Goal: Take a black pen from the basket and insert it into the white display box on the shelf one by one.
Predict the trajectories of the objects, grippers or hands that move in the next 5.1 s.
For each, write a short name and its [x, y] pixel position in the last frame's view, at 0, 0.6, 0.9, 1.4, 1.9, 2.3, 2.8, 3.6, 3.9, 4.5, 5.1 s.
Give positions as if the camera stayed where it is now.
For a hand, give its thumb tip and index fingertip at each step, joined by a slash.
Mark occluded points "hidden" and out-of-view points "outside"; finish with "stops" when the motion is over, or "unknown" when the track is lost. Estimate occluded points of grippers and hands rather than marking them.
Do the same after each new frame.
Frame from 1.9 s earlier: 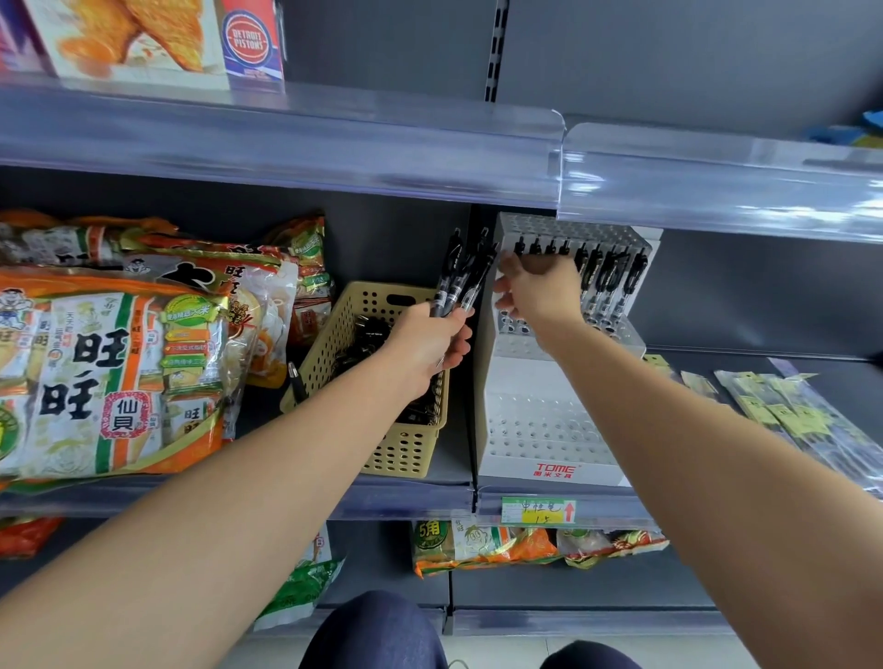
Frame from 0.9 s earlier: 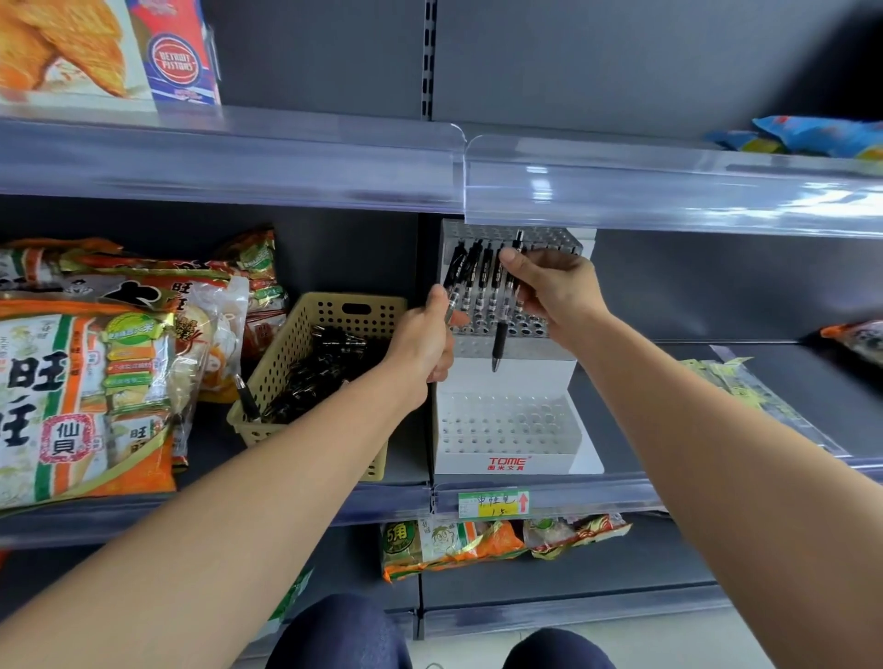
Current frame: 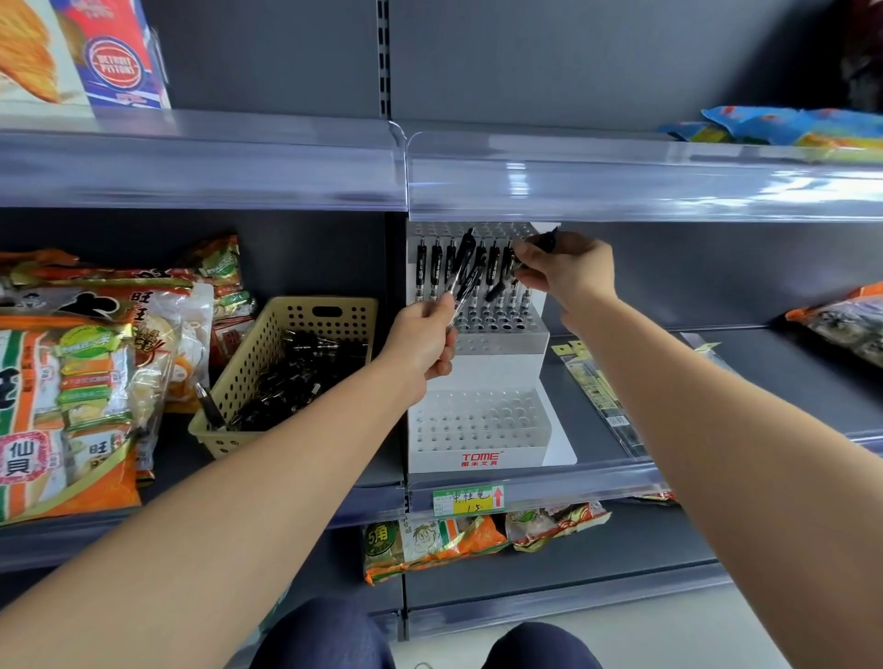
black pen: [519, 268] [545, 269] [543, 272] [530, 280] [532, 279] hidden hidden hidden hidden hidden hidden
black pen: [466, 287] [476, 291] [468, 293] [476, 291] [472, 291] [479, 289] [507, 279] [525, 271] [518, 277] [519, 277] hidden
left hand: [452, 296]/[460, 310] [461, 303]/[466, 315] [458, 309]/[468, 313] [465, 311]/[474, 315] [460, 309]/[470, 314] [472, 309]/[479, 310] [464, 306]/[454, 299] [455, 312]/[451, 302] [454, 314]/[452, 305] [454, 314]/[456, 306] [461, 315]/[466, 308]
right hand: [515, 252]/[524, 249] [545, 248]/[553, 241] [538, 254]/[547, 250] [529, 274]/[539, 271] [529, 278]/[538, 277] [495, 251]/[500, 279] [520, 240]/[526, 238] [528, 238]/[526, 237] [522, 260]/[526, 269] [520, 258]/[529, 285] [495, 258]/[506, 287]

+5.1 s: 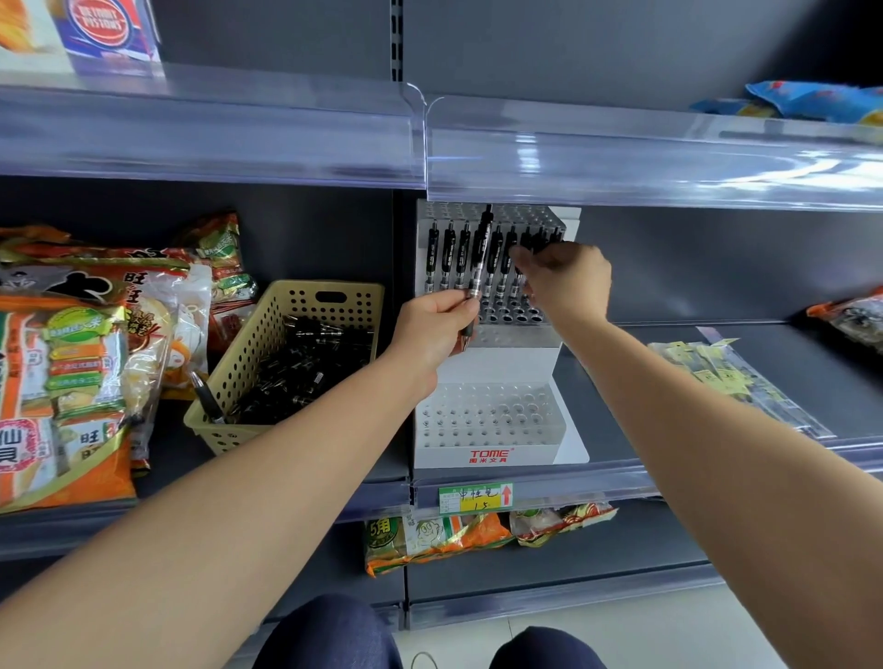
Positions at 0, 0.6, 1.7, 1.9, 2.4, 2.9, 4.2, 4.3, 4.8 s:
black pen: [476, 270] [508, 265] [517, 268] [521, 267] [520, 266] hidden hidden hidden hidden
left hand: [474, 305]/[479, 298] [475, 315]/[469, 303] [454, 332]/[457, 320] [451, 331]/[454, 317] [449, 327]/[450, 313] [419, 328]/[426, 317] [326, 382]/[320, 365] [330, 369]/[319, 366] [304, 423]/[290, 354]
right hand: [512, 245]/[523, 276] [521, 217]/[523, 222] [525, 254]/[529, 276] [530, 252]/[531, 268] [527, 251]/[536, 278] [475, 277]/[474, 273] [353, 340]/[354, 354] [363, 332]/[361, 349] [354, 330]/[355, 337]

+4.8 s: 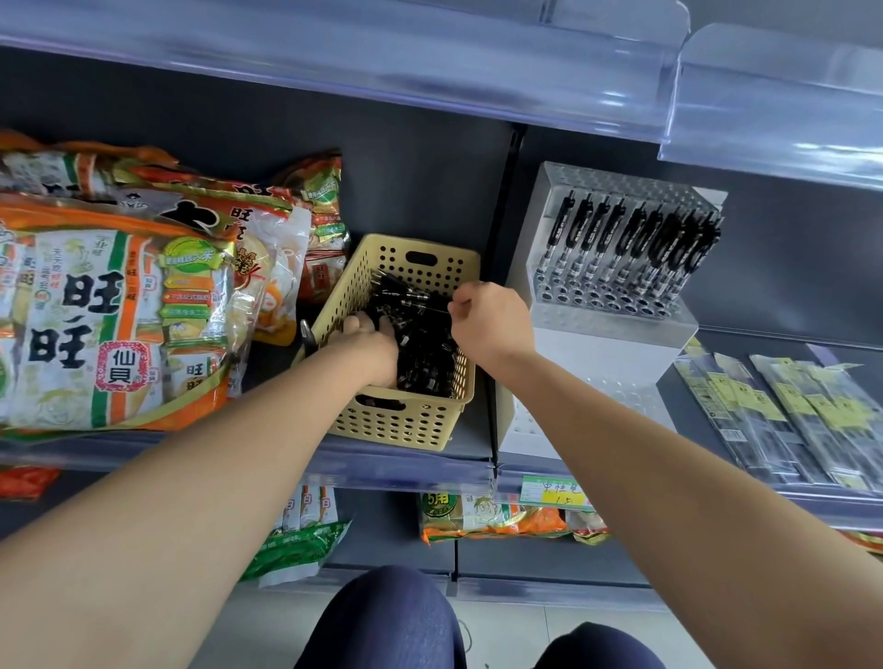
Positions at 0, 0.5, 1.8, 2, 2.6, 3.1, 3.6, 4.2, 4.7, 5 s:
black pen: hidden hidden hidden hidden [437, 275] [477, 251] [527, 259] [659, 239] [662, 235] [655, 239]
black pen: hidden hidden hidden hidden hidden [445, 261] [504, 279] [548, 279] [572, 278] [578, 278]
black pen: hidden hidden hidden hidden [400, 284] [422, 281] [483, 271] [538, 271] [561, 255] [565, 256]
black pen: hidden hidden [379, 283] [376, 271] [386, 293] [409, 288] [471, 288] [524, 295] [544, 291] [549, 286]
left hand: [389, 386]/[379, 313] [373, 383]/[380, 312] [363, 322]/[364, 264] [383, 308]/[385, 260] [423, 305]/[420, 284] [444, 281]/[448, 277] [508, 270]/[514, 273] [566, 276]/[559, 275] [585, 273]/[582, 280] [593, 269]/[586, 274]
right hand: [460, 298]/[456, 305] [460, 301]/[456, 313] [460, 311]/[450, 318] [464, 305]/[449, 325] [438, 271]/[446, 271] [480, 230]/[490, 228] [540, 230]/[540, 222] [670, 201]/[677, 190] [676, 210]/[677, 206] [664, 225]/[659, 221]

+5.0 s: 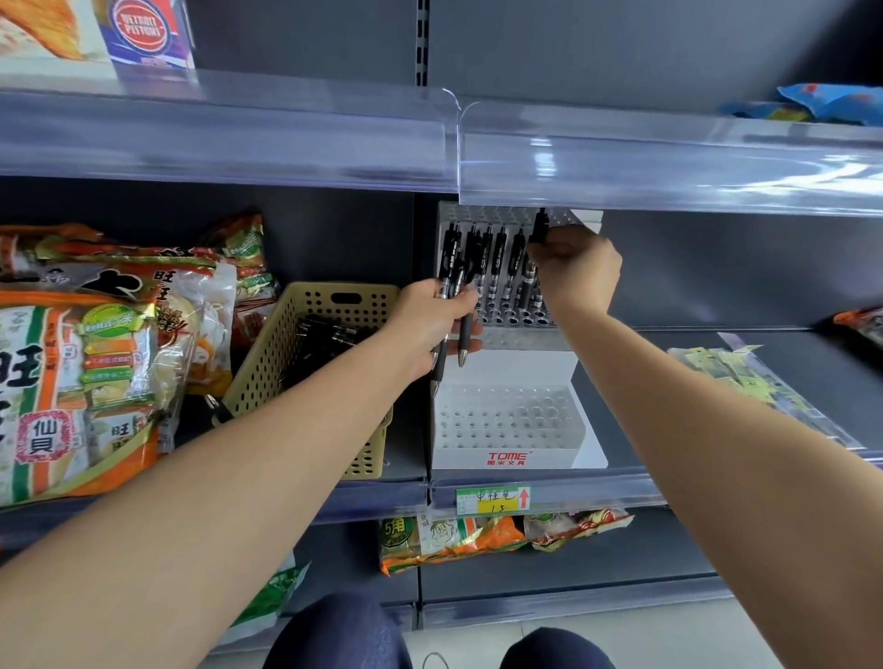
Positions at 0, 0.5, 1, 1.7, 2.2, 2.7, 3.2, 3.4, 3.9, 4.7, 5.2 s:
black pen: [468, 301] [466, 304] [464, 304] [461, 302] [459, 304] [462, 304] [461, 305] [461, 304] [477, 307] [516, 260] [510, 265]
left hand: [479, 292]/[475, 297] [477, 296]/[473, 301] [475, 297]/[471, 301] [470, 299]/[466, 302] [467, 297]/[464, 300] [471, 299]/[468, 302] [469, 299]/[467, 303] [469, 299]/[467, 302] [485, 302]/[482, 299] [470, 287]/[463, 295] [457, 302]/[458, 301]
right hand: [537, 246]/[533, 243] [534, 266]/[537, 282] [538, 266]/[540, 286] [540, 268]/[544, 286] [544, 266]/[545, 288] [548, 266]/[545, 273] [539, 273]/[541, 286] [531, 275]/[540, 299] [477, 257]/[489, 264] [517, 220]/[521, 224] [506, 241]/[516, 245]

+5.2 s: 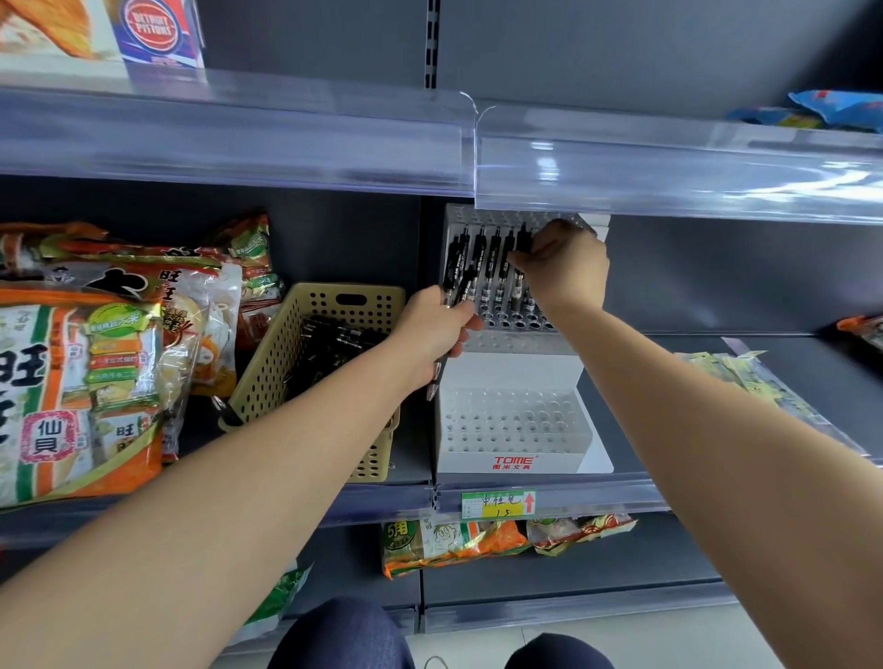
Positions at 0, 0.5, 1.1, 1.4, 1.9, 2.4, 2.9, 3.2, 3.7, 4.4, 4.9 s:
black pen: [461, 292] [464, 288] [474, 284] [488, 289] [513, 278] [508, 269] [506, 274] [504, 274] [505, 279] hidden hidden
black pen: [447, 320] [448, 307] [457, 297] [471, 309] [460, 268] [466, 274] [468, 278] [468, 281] [468, 282] [475, 288] [486, 276]
left hand: [466, 306]/[466, 305] [466, 302]/[476, 298] [477, 297]/[481, 295] [496, 300]/[499, 296] [477, 263]/[483, 275] [466, 268]/[477, 276] [462, 273]/[476, 276] [460, 277]/[473, 281] [462, 280]/[473, 279] [473, 281]/[478, 278] [465, 291]/[471, 283]
right hand: [515, 245]/[525, 249] [520, 258]/[537, 284] [515, 273]/[532, 297] [499, 241]/[502, 281] [521, 231]/[524, 239] [516, 215]/[525, 235] [512, 222]/[512, 240] [500, 241]/[502, 252] [510, 253]/[519, 272] [501, 227]/[507, 275] [492, 230]/[495, 229]

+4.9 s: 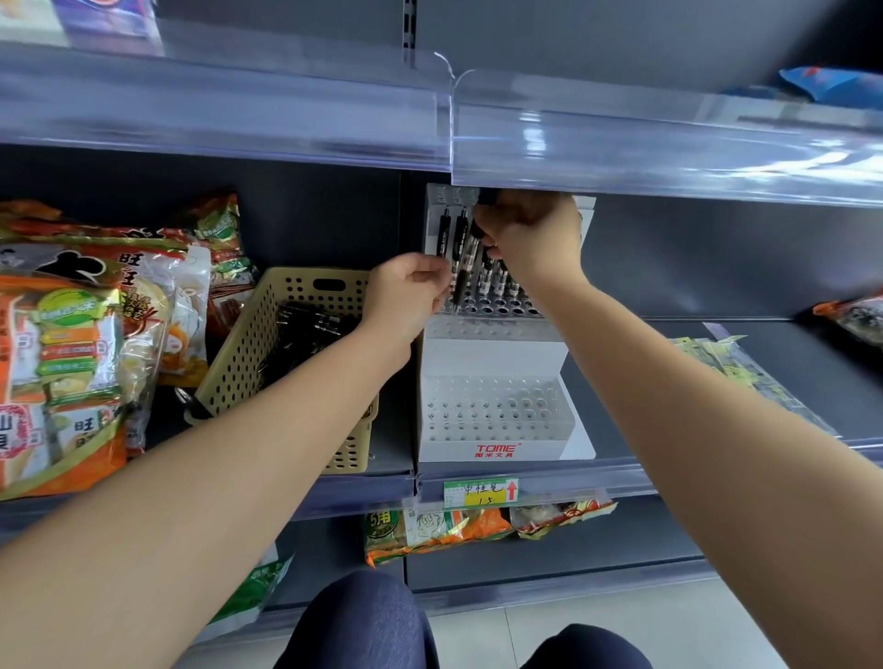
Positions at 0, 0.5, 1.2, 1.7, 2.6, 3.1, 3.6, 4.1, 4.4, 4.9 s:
left hand: [446, 275]/[452, 267] [421, 304]/[431, 300] [420, 305]/[427, 300] [422, 299]/[429, 295] [374, 317]/[377, 315] [325, 397]/[303, 361] [346, 407]/[325, 379] [327, 371]/[334, 332] [338, 395]/[355, 331] [301, 414]/[343, 343]
right hand: [474, 211]/[477, 210] [489, 199]/[485, 208] [478, 242]/[483, 260] [482, 243]/[486, 259] [391, 293]/[416, 310] [348, 353]/[354, 353] [346, 358]/[346, 362] [352, 350]/[345, 356] stops

